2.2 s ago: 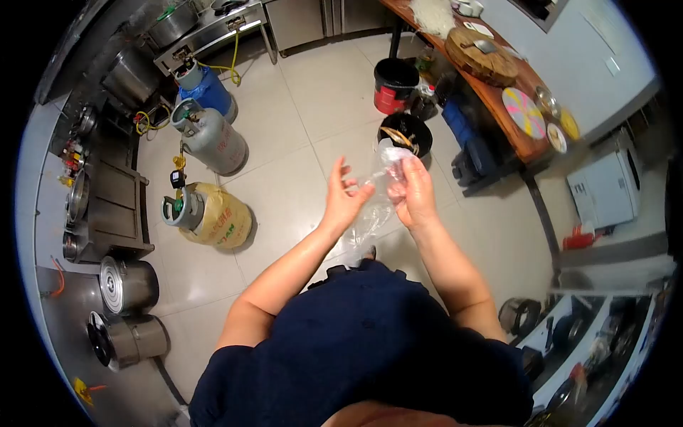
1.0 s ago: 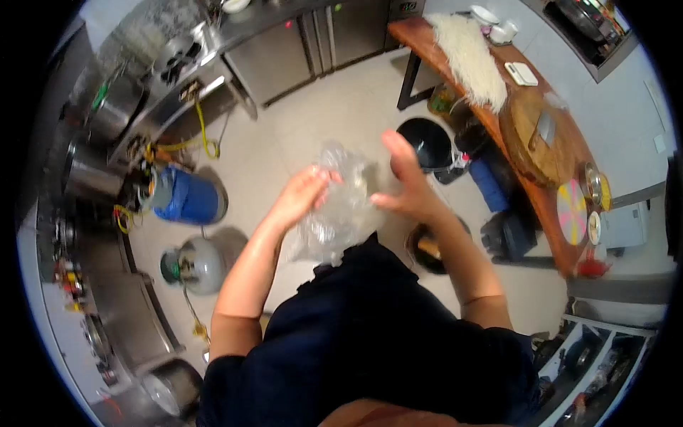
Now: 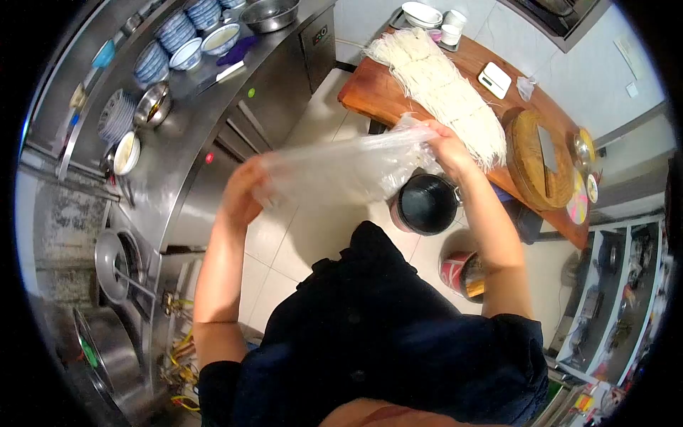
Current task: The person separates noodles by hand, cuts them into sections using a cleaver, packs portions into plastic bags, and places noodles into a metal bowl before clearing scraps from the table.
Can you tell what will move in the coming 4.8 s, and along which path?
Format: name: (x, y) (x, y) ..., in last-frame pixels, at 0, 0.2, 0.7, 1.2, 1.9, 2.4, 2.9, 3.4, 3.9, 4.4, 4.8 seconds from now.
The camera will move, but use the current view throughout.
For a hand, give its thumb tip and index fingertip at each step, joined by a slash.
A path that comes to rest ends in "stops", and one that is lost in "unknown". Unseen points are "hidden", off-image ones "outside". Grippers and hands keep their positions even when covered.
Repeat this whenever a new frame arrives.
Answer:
clear plastic bag: (344, 169) (350, 116) (346, 22) (394, 35) (453, 50) (468, 69) (475, 67) (477, 67) (482, 81) stops
left hand: (266, 168)/(274, 164) (276, 94)/(282, 89) (299, 20)/(297, 22) (355, 10)/(354, 8) (433, 19)/(435, 19) (456, 36)/(459, 38) (469, 40)/(475, 39) (465, 52)/(466, 50) (468, 58)/(473, 59) stops
right hand: (419, 136)/(413, 128) (434, 100)/(421, 91) (404, 36)/(401, 32) (428, 64)/(429, 68) (486, 82)/(483, 75) (497, 94)/(495, 93) (501, 94)/(505, 97) (501, 77)/(498, 74) (500, 97)/(503, 98) (489, 88)/(493, 91) (489, 93)/(490, 94)

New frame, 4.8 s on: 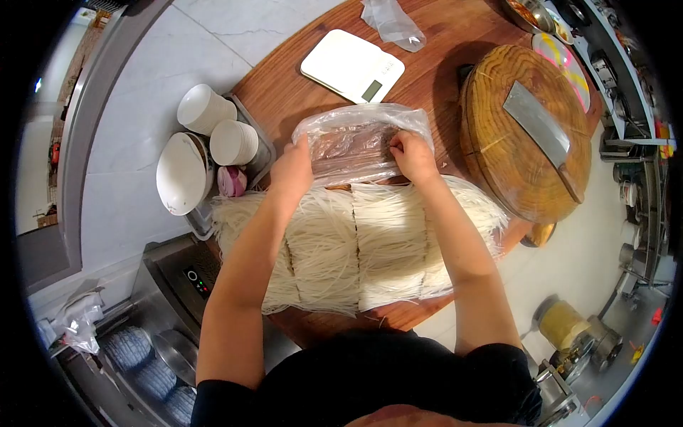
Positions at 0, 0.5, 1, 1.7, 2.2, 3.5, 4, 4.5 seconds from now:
left hand: (301, 163)/(300, 137) (305, 162)/(305, 131) (299, 146)/(299, 130) (299, 313)/(295, 299) (234, 365)/(222, 358) (350, 358)/(348, 356) (353, 353)/(352, 352) (357, 353)/(356, 350)
right hand: (394, 148)/(395, 144) (403, 159)/(394, 143) (413, 157)/(399, 146) (372, 276)/(363, 272) (350, 344)/(340, 340) (344, 297)/(341, 295) (339, 293)/(336, 290) (344, 302)/(345, 299)

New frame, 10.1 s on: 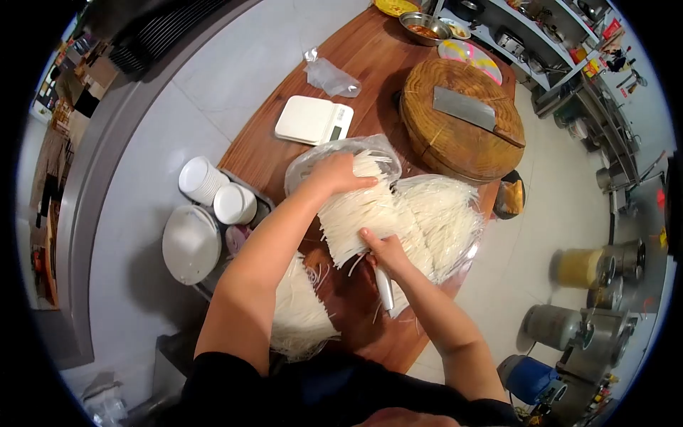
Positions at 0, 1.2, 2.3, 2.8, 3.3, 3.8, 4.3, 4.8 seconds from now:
clear plastic bag: (347, 155) (332, 171) (329, 173) (329, 175) (326, 176) (315, 163) (321, 185) (342, 182)
cleaver with silver handle: (381, 280) (364, 210) (358, 203) (392, 215) (390, 156) (387, 112) (412, 162) (439, 173)
section of white noodles: (355, 213) (339, 178) (332, 178) (334, 182) (336, 179) (323, 166) (319, 184) (330, 187)
left hand: (373, 184)/(348, 163) (290, 196)/(282, 180) (282, 194)/(283, 190) (283, 197)/(284, 200) (271, 200)/(273, 195) (238, 160)/(247, 150) (255, 208)/(261, 198) (320, 139)/(321, 134)
right hand: (362, 229)/(364, 243) (356, 195)/(353, 200) (363, 195)/(355, 205) (407, 228)/(404, 225) (388, 167)/(385, 166) (386, 125)/(385, 122) (411, 174)/(410, 171) (438, 187)/(435, 184)

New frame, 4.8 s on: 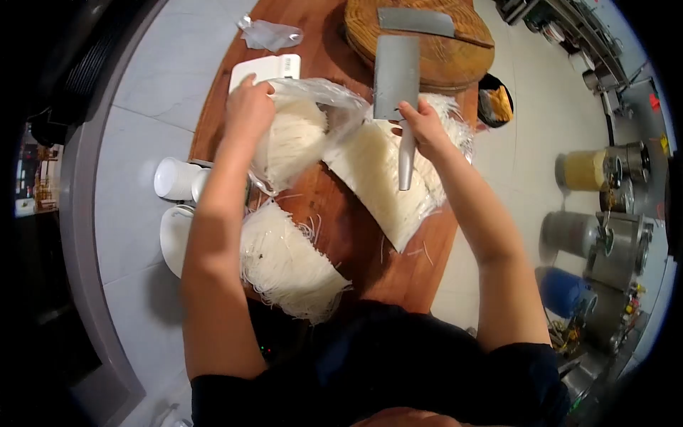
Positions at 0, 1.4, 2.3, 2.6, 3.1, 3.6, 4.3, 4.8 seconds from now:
clear plastic bag: (302, 128) (294, 118) (294, 118) (294, 118) (294, 118) (282, 117) (286, 123) (247, 161)
cleaver with silver handle: (398, 88) (419, 220) (436, 303) (399, 285) (329, 194) (328, 192) (321, 180) (277, 167)
section of white noodles: (381, 187) (386, 183) (393, 224) (347, 181) (301, 147) (295, 136) (293, 130) (264, 147)
left hand: (261, 93)/(262, 88) (390, 163)/(353, 141) (407, 202)/(364, 177) (358, 146)/(323, 129) (306, 114)/(283, 105) (240, 132)/(221, 130) (240, 129)/(244, 131) (239, 211)/(238, 214)
right hand: (401, 101)/(398, 100) (406, 210)/(407, 212) (409, 236)/(410, 224) (358, 193)/(365, 193) (301, 145)/(308, 156) (301, 145)/(309, 153) (300, 138)/(312, 156) (285, 124)/(294, 138)

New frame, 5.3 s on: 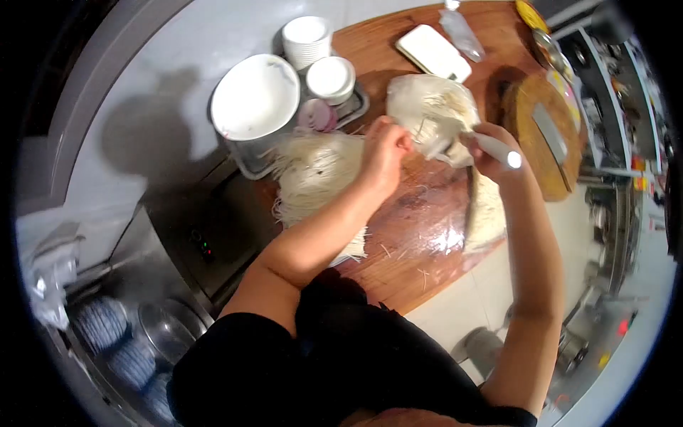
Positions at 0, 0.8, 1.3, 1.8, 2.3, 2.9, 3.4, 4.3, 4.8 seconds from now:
clear plastic bag: (432, 115) (452, 124) (449, 127) (451, 123) (440, 111) (444, 112) (428, 134) (440, 134) (440, 134)
cleaver with silver handle: (461, 137) (513, 162) (459, 264) (447, 262) (462, 257) (462, 257) (429, 277) (435, 316) (427, 333)
section of white noodles: (438, 115) (448, 117) (449, 124) (452, 121) (438, 112) (442, 108) (430, 135) (445, 145) (445, 145)
left hand: (403, 128)/(394, 130) (404, 122)/(400, 124) (407, 112)/(402, 117) (416, 92)/(412, 95) (413, 85)/(414, 88) (428, 69)/(431, 72) (371, 172)/(373, 162) (209, 347)/(228, 335) (207, 340)/(209, 332)
right hand: (469, 139)/(465, 139) (492, 149)/(484, 155) (452, 284)/(449, 276) (442, 271)/(448, 261) (475, 140)/(482, 140) (505, 132)/(504, 132) (426, 299)/(431, 288) (428, 309)/(431, 303) (423, 325)/(424, 321)

